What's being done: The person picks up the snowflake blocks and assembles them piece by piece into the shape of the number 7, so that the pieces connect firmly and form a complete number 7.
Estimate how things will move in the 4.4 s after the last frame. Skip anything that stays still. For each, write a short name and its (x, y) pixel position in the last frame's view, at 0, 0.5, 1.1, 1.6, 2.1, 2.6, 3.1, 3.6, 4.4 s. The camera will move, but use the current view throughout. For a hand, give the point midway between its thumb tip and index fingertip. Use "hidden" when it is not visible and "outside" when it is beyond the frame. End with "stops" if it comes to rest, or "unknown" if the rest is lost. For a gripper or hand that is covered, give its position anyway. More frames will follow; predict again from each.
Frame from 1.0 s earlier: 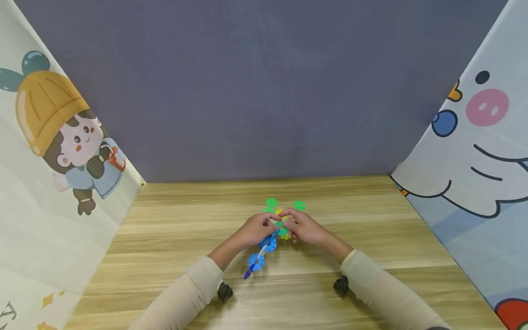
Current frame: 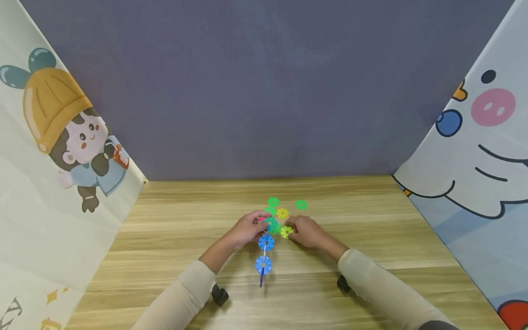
chain of blue and white snowflake blocks: (265, 251) (267, 252) (271, 252) (274, 251) (276, 253) (279, 253) (272, 253) (267, 248) (255, 245)
teal snowflake block: (271, 223) (272, 224) (272, 224) (275, 224) (275, 224) (275, 223) (271, 223) (265, 219) (256, 216)
yellow snowflake block: (286, 232) (290, 229) (287, 223) (287, 221) (285, 223) (284, 223) (280, 222) (276, 218) (266, 216)
left hand: (272, 222) (273, 223) (274, 224) (276, 224) (278, 225) (278, 224) (273, 224) (268, 217) (258, 216)
right hand: (289, 232) (295, 232) (290, 227) (291, 227) (290, 230) (289, 228) (283, 230) (280, 236) (269, 245)

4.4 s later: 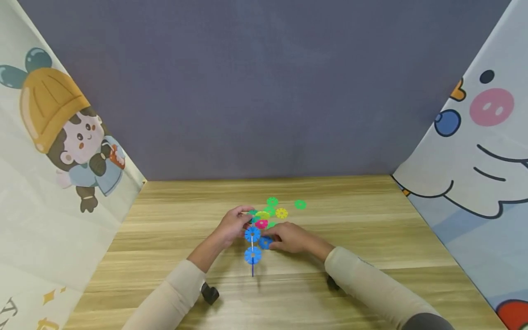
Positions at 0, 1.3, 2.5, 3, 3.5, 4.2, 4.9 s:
chain of blue and white snowflake blocks: (252, 244) (261, 242) (265, 248) (270, 248) (269, 248) (266, 249) (259, 248)
teal snowflake block: (253, 214) (261, 214) (264, 218) (268, 218) (269, 217) (266, 217) (257, 217)
yellow snowflake block: (263, 214) (271, 213) (274, 218) (278, 218) (278, 217) (277, 217) hidden
blue snowflake block: (266, 243) (286, 215) (285, 219) (287, 219) (287, 219) (285, 220) (277, 221)
left hand: (255, 214) (263, 214) (267, 217) (272, 217) (272, 217) (282, 218) (274, 219)
right hand: (267, 243) (287, 218) (286, 223) (289, 223) (290, 223) (287, 223) (285, 218)

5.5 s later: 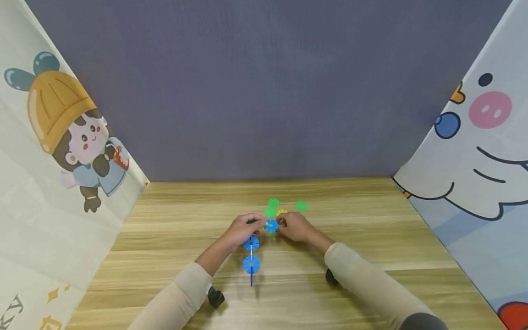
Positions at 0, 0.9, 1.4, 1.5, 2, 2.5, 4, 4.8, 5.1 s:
green snowflake block: (274, 233) (280, 226) (283, 223) (284, 222) (285, 223) (283, 224) stops
right hand: (279, 227) (282, 229) (287, 227) (287, 226) (287, 229) (285, 230) (285, 215) stops

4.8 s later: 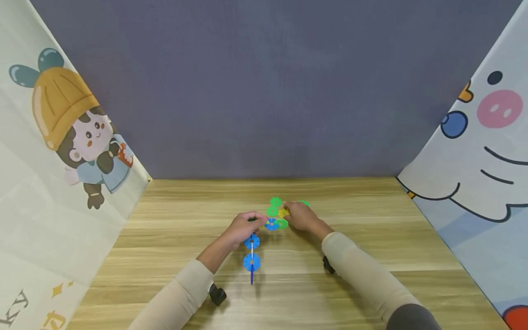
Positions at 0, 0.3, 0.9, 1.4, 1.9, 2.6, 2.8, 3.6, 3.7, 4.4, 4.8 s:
yellow snowflake block: (284, 213) (284, 214) (286, 214) (288, 215) (291, 219) stops
right hand: (286, 214) (286, 214) (289, 217) (293, 216) (294, 217) (295, 220) (294, 219) (291, 221) (290, 222) (293, 210) (296, 206)

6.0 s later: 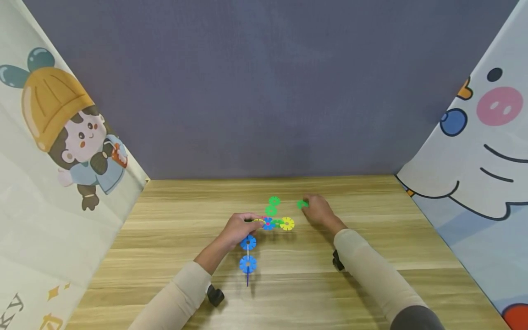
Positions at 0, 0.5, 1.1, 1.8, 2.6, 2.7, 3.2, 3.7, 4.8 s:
chain of blue and white snowflake blocks: (248, 251) (247, 251) (246, 252) (247, 251) (247, 249) (247, 250) (244, 250) (239, 247) (213, 275)
teal snowflake block: (248, 220) (247, 220) (246, 221) (246, 218) (247, 217) (247, 217) (244, 218) (241, 214) (213, 240)
yellow snowflake block: (259, 220) (258, 220) (256, 221) (256, 218) (257, 218) (258, 217) (255, 218) (250, 213) hidden
yellow snowflake block: (288, 224) (287, 224) (285, 223) (285, 221) (286, 220) (286, 221) (283, 220) (280, 219) (260, 247)
green snowflake block: (303, 204) (303, 206) (302, 216) (299, 218) (297, 218) (297, 219) (293, 218) (289, 218) (269, 241)
left hand: (265, 224) (265, 224) (264, 224) (263, 223) (264, 221) (265, 221) (261, 221) (258, 215) (267, 244)
right hand: (305, 203) (307, 207) (304, 217) (301, 224) (298, 225) (299, 225) (294, 224) (291, 224) (272, 246)

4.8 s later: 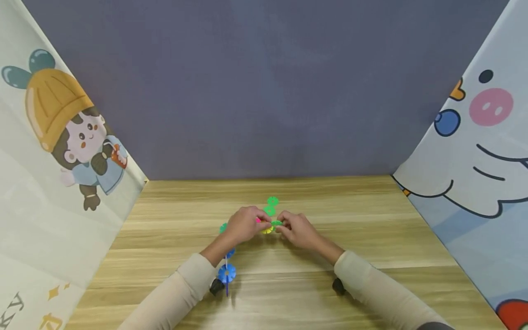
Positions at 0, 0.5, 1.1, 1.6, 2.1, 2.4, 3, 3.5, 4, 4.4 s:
teal snowflake block: (224, 228) (215, 229) (212, 231) (214, 231) stops
yellow snowflake block: (268, 230) (259, 227) stops
green snowflake block: (276, 224) (268, 222) (264, 221) (267, 223) (267, 223) (267, 224) (266, 222) stops
pink snowflake block: (259, 221) hidden hidden (262, 218) (271, 218) (274, 218) (280, 218) stops
left hand: (274, 226) (265, 225) (261, 225) (263, 227) (263, 226) (263, 226) (263, 226) (266, 225) stops
right hand: (278, 229) (280, 223) (266, 219) (264, 222) (272, 222) (275, 223) (279, 217) stops

